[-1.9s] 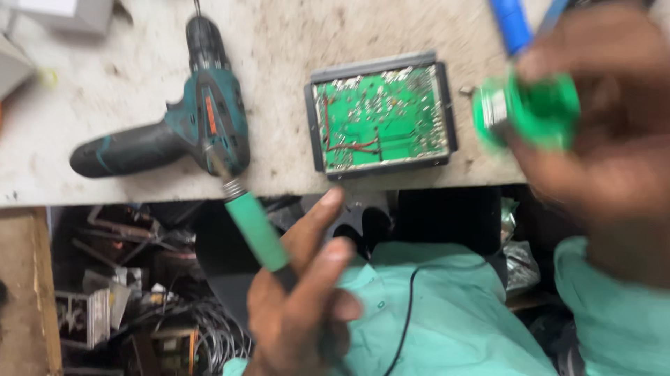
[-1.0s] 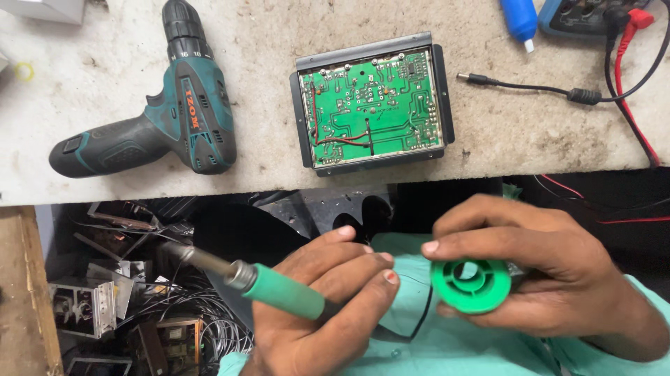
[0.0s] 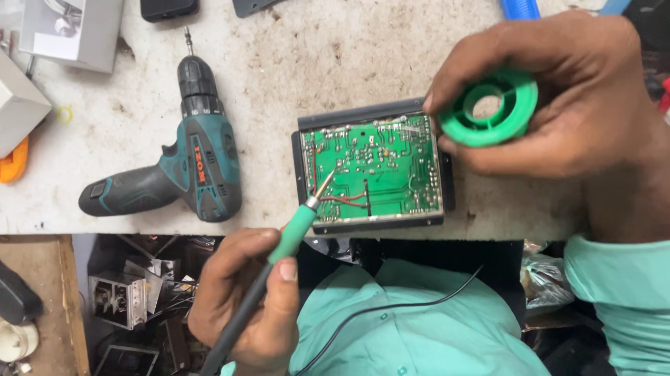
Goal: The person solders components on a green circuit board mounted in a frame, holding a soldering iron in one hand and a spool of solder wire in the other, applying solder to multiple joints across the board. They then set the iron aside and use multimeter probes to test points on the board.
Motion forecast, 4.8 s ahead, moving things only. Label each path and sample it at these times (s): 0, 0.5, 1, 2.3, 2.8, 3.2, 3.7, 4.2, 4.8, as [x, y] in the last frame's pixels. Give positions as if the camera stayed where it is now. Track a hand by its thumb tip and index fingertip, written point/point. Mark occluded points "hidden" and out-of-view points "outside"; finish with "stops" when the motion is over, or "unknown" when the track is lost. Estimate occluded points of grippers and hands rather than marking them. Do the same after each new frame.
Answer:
soldering iron with green grip: [285, 247] [294, 233] [298, 228] [294, 227] stops
green spool of solder wire: [489, 108] [473, 136] [465, 135] [463, 136] [464, 135] [461, 136] [462, 135] [459, 136] [458, 139]
left hand: [285, 261]/[261, 237] [284, 238]/[275, 226] [291, 232]/[281, 218] [281, 231]/[276, 217] [280, 231]/[276, 218] [280, 231]/[275, 218] [278, 230]/[274, 217] [277, 229]/[270, 213] [276, 229]/[271, 212]
right hand: [448, 137]/[445, 97] [446, 161]/[433, 125] [437, 163]/[424, 129] [436, 165]/[424, 131] [441, 164]/[427, 133] [434, 163]/[424, 132] [434, 166]/[422, 133] stops

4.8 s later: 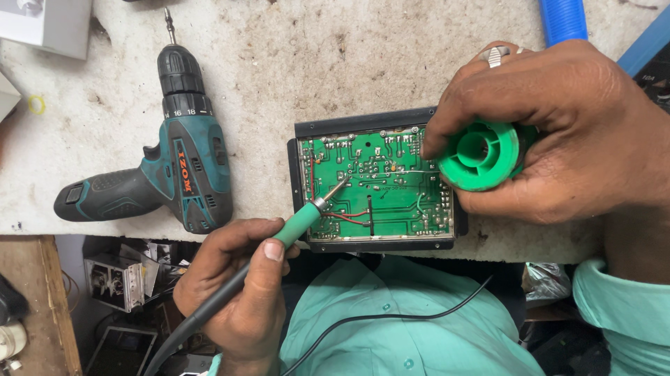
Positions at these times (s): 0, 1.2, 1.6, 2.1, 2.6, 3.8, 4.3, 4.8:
green spool of solder wire: [479, 154] [476, 156] [475, 158] [473, 158] [472, 160] [489, 136] [477, 142] [494, 132]
right hand: [453, 185]/[438, 150] [452, 189]/[435, 153] [454, 191]/[434, 154] [451, 190]/[435, 154] [450, 192]/[434, 156] [443, 171]/[442, 133] [435, 173]/[435, 138] [435, 159]/[445, 127]

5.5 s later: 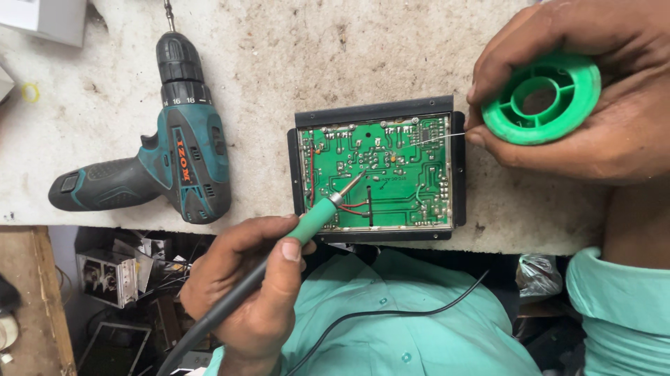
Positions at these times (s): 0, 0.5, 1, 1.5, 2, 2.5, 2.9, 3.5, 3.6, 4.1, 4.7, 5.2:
soldering iron with green grip: [304, 231] [314, 227] stops
green spool of solder wire: [540, 98] [523, 110] [512, 116] [509, 117] [508, 118] [507, 120] [504, 121] [498, 122] [501, 120] [517, 110] [513, 112] [512, 112]
left hand: [288, 239]/[282, 220] [305, 233]/[293, 212] [305, 233]/[295, 210] [305, 230]/[294, 208] [304, 229]/[295, 209] stops
right hand: [466, 129]/[487, 94] [461, 138]/[475, 106] [454, 146]/[466, 115] [448, 148]/[460, 114] [451, 148]/[461, 115] [451, 149]/[461, 117] [450, 151]/[458, 118] [442, 147]/[456, 118] [445, 147]/[456, 116] [451, 133]/[469, 104] [449, 134]/[466, 106] [447, 135]/[464, 107]

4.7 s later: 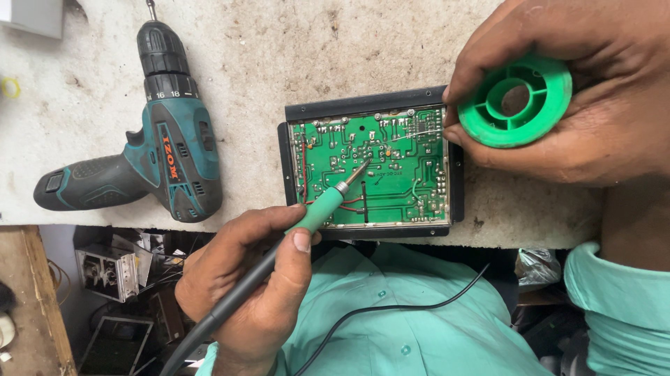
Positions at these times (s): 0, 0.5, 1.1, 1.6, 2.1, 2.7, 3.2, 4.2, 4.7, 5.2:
soldering iron with green grip: [312, 220] [313, 221] [289, 219] [298, 215] stops
green spool of solder wire: [514, 101] [512, 102] [485, 105] [485, 106] [478, 109] [481, 109] [482, 109] [477, 111] [475, 110] [465, 117]
left hand: [299, 229]/[290, 208] [299, 229]/[287, 209] [275, 229]/[263, 212] [286, 221]/[276, 204] stops
right hand: [447, 125]/[464, 95] [445, 127]/[462, 96] [427, 134]/[441, 98] [425, 136]/[440, 99] [425, 139]/[435, 102] [426, 140]/[437, 103] [425, 138]/[437, 103] [424, 138]/[437, 103] [422, 138]/[434, 102] [425, 147]/[426, 108]

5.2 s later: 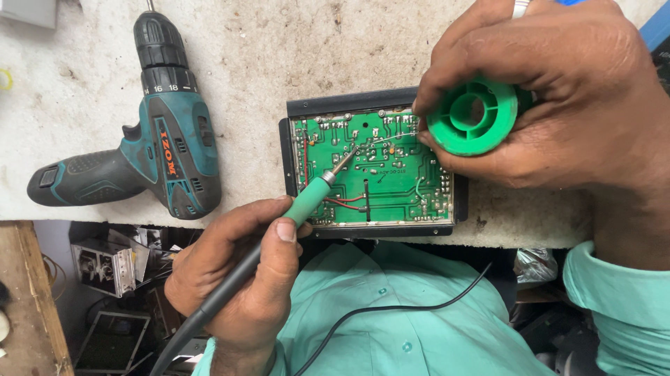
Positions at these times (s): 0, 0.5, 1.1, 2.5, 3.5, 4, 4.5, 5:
soldering iron with green grip: [298, 212] [299, 212] [248, 188] [280, 268] [290, 265] [292, 263] [290, 264] [300, 267]
green spool of solder wire: [472, 114] [504, 75] [452, 40] [415, 125] stops
green circuit board in black frame: [373, 164] [373, 164] [373, 164] [377, 195] [374, 199] stops
left hand: [284, 217]/[277, 198] [284, 217]/[278, 200] [305, 199]/[274, 168] [307, 297]/[279, 270] [281, 274]/[281, 239] [282, 274]/[283, 239] [278, 276]/[284, 240] [298, 276]/[295, 241]
right hand: [430, 144]/[432, 105] [446, 101]/[463, 69] [454, 57]/[462, 28] [409, 164]/[397, 132] [401, 170]/[403, 157] stops

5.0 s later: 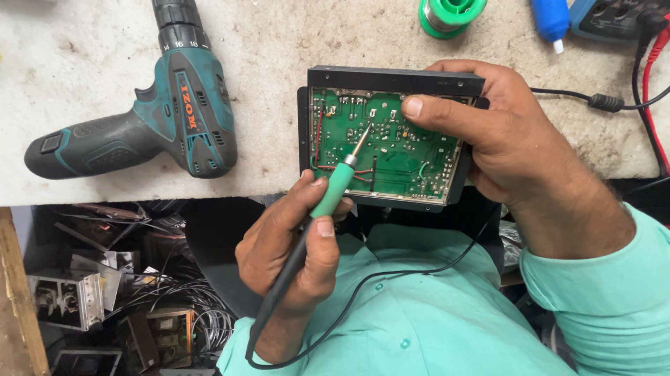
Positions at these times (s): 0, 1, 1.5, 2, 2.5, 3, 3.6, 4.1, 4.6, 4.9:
soldering iron with green grip: [327, 205] [312, 210] [311, 211] [319, 217] [326, 213] [325, 209] [326, 210] [328, 209] [320, 211] [325, 209]
left hand: [326, 212]/[320, 181] [301, 222]/[301, 190] [301, 222]/[301, 191] [306, 231]/[308, 194] [317, 225]/[317, 191] [317, 220]/[317, 191] [319, 221]/[319, 193] [318, 222]/[319, 196] [310, 223]/[310, 195] [318, 218]/[317, 194]
right hand: [415, 106]/[412, 100] [413, 108]/[414, 102] [416, 109]/[409, 98] [413, 106]/[409, 92] [407, 117]/[414, 88] [408, 117]/[417, 86] stops

